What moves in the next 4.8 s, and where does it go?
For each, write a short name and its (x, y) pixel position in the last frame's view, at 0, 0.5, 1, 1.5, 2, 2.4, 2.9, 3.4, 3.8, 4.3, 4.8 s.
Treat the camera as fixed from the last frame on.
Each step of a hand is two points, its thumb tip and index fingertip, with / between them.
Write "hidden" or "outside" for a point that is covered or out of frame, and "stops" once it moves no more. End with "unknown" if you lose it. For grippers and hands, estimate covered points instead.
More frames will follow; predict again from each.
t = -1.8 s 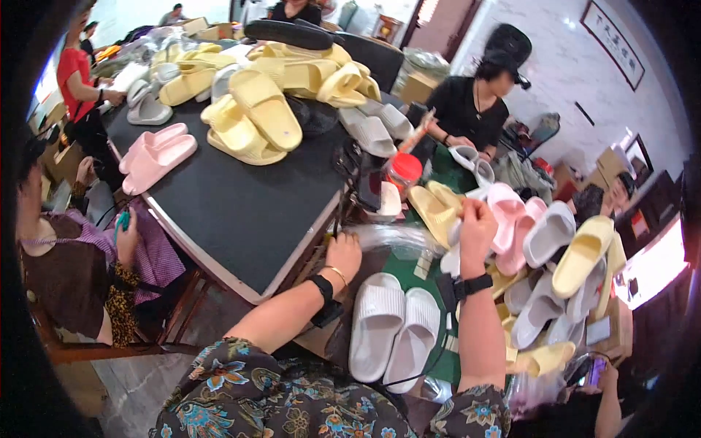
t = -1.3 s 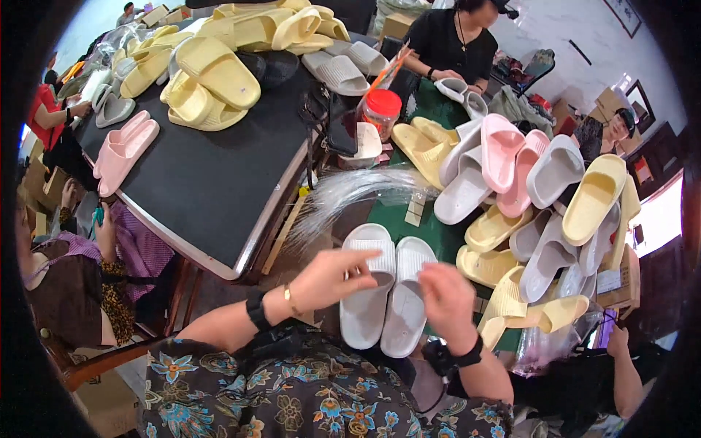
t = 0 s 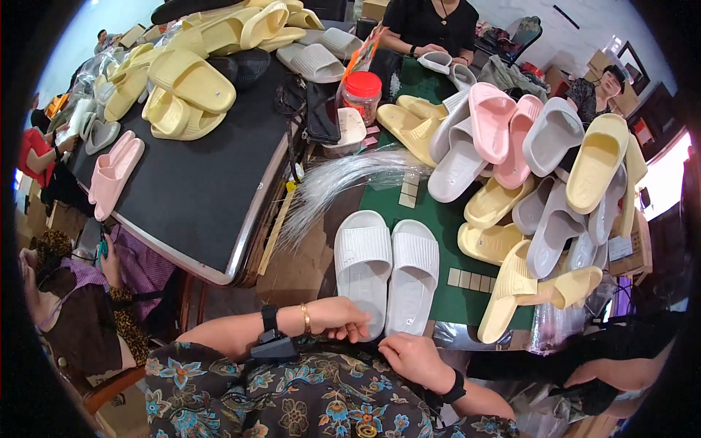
thin clear plastic tie: (375, 337) (370, 267) (387, 224) (393, 225) (399, 227) (404, 228) (402, 229) (401, 232) (402, 233) (405, 234) hidden
left hand: (371, 317)/(363, 336) (347, 252)/(342, 260) (346, 218)/(339, 224) (376, 223)/(376, 219) (403, 232)/(402, 230) (394, 234)/(394, 231) (393, 236)/(392, 233) (393, 239)/(392, 237) (398, 239)/(395, 237) (401, 242)/(399, 238) (389, 238)/(387, 222)
right hand: (381, 350)/(384, 348) (391, 289)/(392, 284) (437, 231)/(436, 229) (431, 230)/(433, 228) (416, 234)/(412, 230) (410, 232)/(410, 225) (408, 235)/(407, 229) (403, 238)/(404, 236) (404, 241)/(405, 238) (409, 237)/(409, 239) (431, 235)/(434, 230)

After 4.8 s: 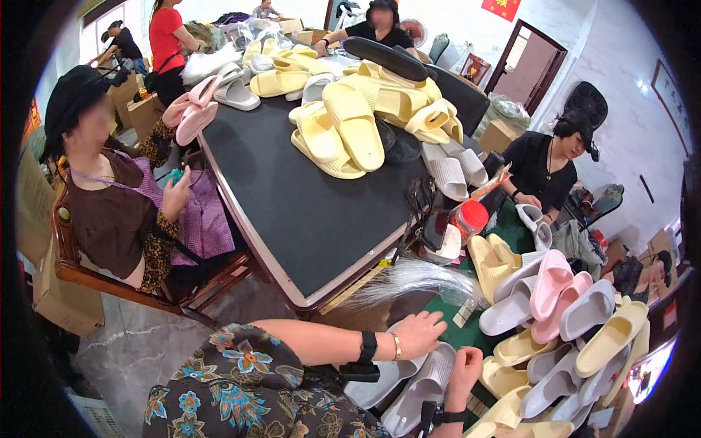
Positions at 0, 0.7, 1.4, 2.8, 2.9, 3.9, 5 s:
light grey ribbed slipper: (386, 371) (386, 371) (560, 406) (579, 314) stops
light grey ribbed slipper: (422, 391) (439, 387) (532, 434) hidden hidden hidden hidden
yellow ribbed slipper: (320, 134) (322, 129) hidden (419, 365) (419, 365) (408, 359) (408, 359)
yellow ribbed slipper: (354, 125) (355, 129) hidden (465, 392) (465, 393) (446, 386) (446, 386)
left hand: (434, 341)/(439, 329) (337, 131)/(320, 127) (335, 112)/(340, 107) (404, 352)/(416, 327) (403, 350)/(416, 327) (409, 309)/(414, 294) (428, 232)/(427, 236)
right hand: (461, 354)/(465, 351) (389, 386)/(407, 395) (548, 429)/(557, 420) (445, 396)/(467, 384) (444, 396)/(467, 383) (449, 395)/(459, 387) (460, 389)/(464, 384)

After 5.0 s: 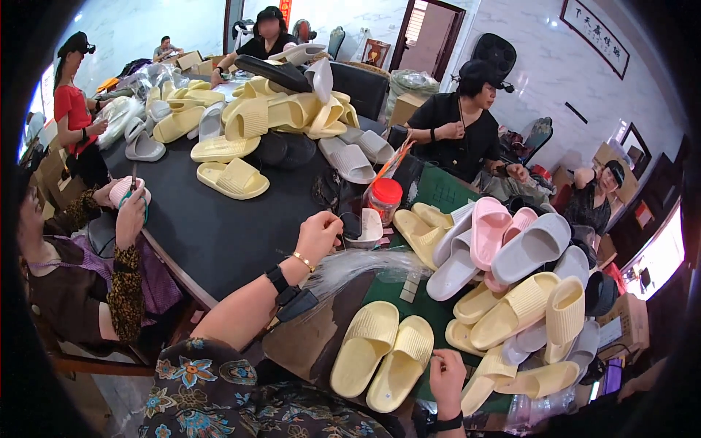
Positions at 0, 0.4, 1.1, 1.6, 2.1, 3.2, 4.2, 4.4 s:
thin clear plastic tie: (348, 237) (349, 243) (319, 243) (374, 348) (375, 382) (381, 373) (382, 381) (389, 374)
left hand: (339, 222)/(341, 226) (337, 234)/(338, 238) (305, 209)/(310, 216) (346, 360)/(348, 356) (327, 380)/(330, 376) (355, 369)/(368, 356) (362, 390)/(359, 386) (360, 388)/(357, 383)
right hand: (435, 360)/(437, 353) (373, 289)/(379, 261) (352, 298)/(357, 273) (404, 354)/(411, 324) (419, 386)/(410, 382) (391, 384)/(387, 393) (406, 365)/(399, 373) (409, 364)/(402, 372)

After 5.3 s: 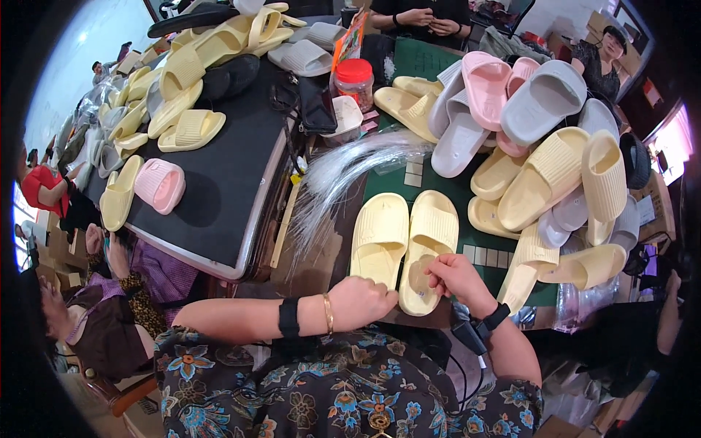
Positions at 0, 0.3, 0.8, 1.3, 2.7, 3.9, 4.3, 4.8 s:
thin clear plastic tie: (412, 284) (410, 256) (412, 213) hidden hidden hidden hidden hidden
left hand: (379, 305)/(378, 301) (374, 265)/(375, 258) (360, 218)/(361, 215) (377, 209)/(376, 210) (403, 217)/(406, 210) (405, 219)/(407, 210) stops
right hand: (431, 265)/(427, 274) (436, 261)/(429, 263) (463, 227)/(463, 222) (447, 215)/(453, 213) (408, 217)/(407, 215) stops

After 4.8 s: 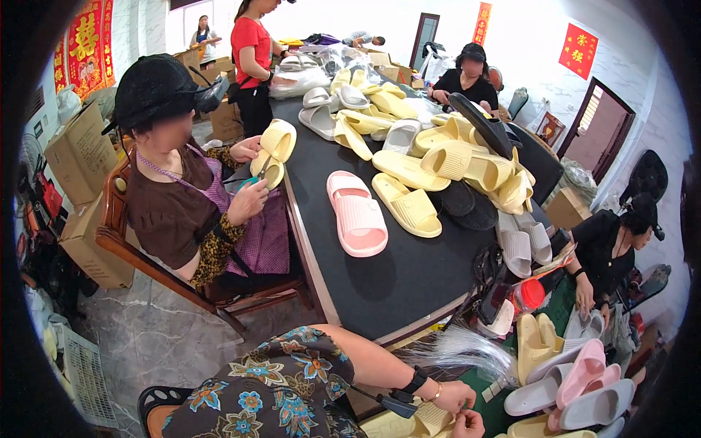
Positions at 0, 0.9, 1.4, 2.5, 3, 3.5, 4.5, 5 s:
yellow ribbed slipper: (401, 423) (401, 423) (401, 423) (401, 423) (401, 423) (401, 423) (401, 423) (419, 418)
yellow ribbed slipper: (434, 422) (434, 422) (434, 422) (434, 422) (434, 422) (434, 422) (457, 437) (460, 429)
pink ribbed slipper: (356, 214) (356, 214) (356, 214) (356, 214) (356, 214) (356, 214) (374, 213) (368, 222)
left hand: (455, 412)/(465, 407) (453, 412)/(452, 411) (460, 413)/(459, 410) (463, 413)/(462, 409) (456, 421)/(457, 417) (464, 410)/(462, 407) (372, 224)/(342, 194) (370, 253)/(345, 220)
right hand: (462, 415)/(462, 413) (462, 414)/(462, 413) (468, 414)/(468, 415) (468, 414)/(467, 415) (464, 421)/(464, 420) (485, 424)/(485, 422) (415, 435)/outside (432, 426)/(432, 437)

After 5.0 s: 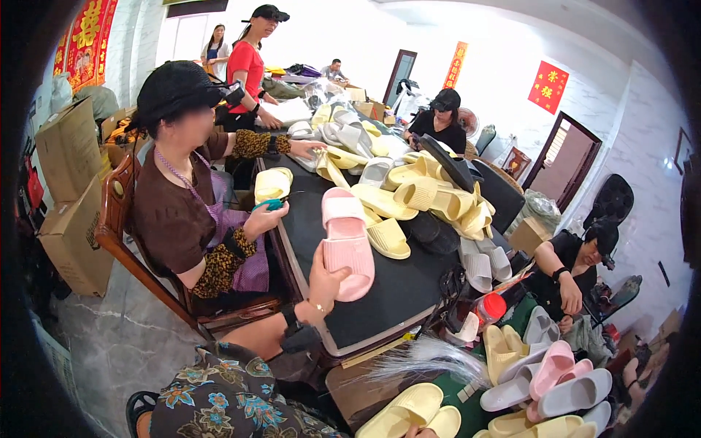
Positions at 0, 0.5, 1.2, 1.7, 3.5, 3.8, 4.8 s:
yellow ribbed slipper: (403, 412) (451, 429) (609, 403) stops
yellow ribbed slipper: (441, 424) outside hidden hidden hidden hidden hidden
pink ribbed slipper: (347, 243) (405, 279) (443, 343) (451, 379) (395, 419) stops
left hand: (349, 270)/(327, 241) (376, 328)/(365, 280) (401, 392)/(407, 343) (415, 414)/(434, 370) (440, 394)/(456, 372) (463, 350)/(464, 353) (420, 366)/(417, 367)
right hand: (414, 426)/outside outside (617, 400)/(620, 395) (576, 433)/(581, 425) (472, 434)/(473, 428) (467, 428)/(469, 422) outside/(452, 432)

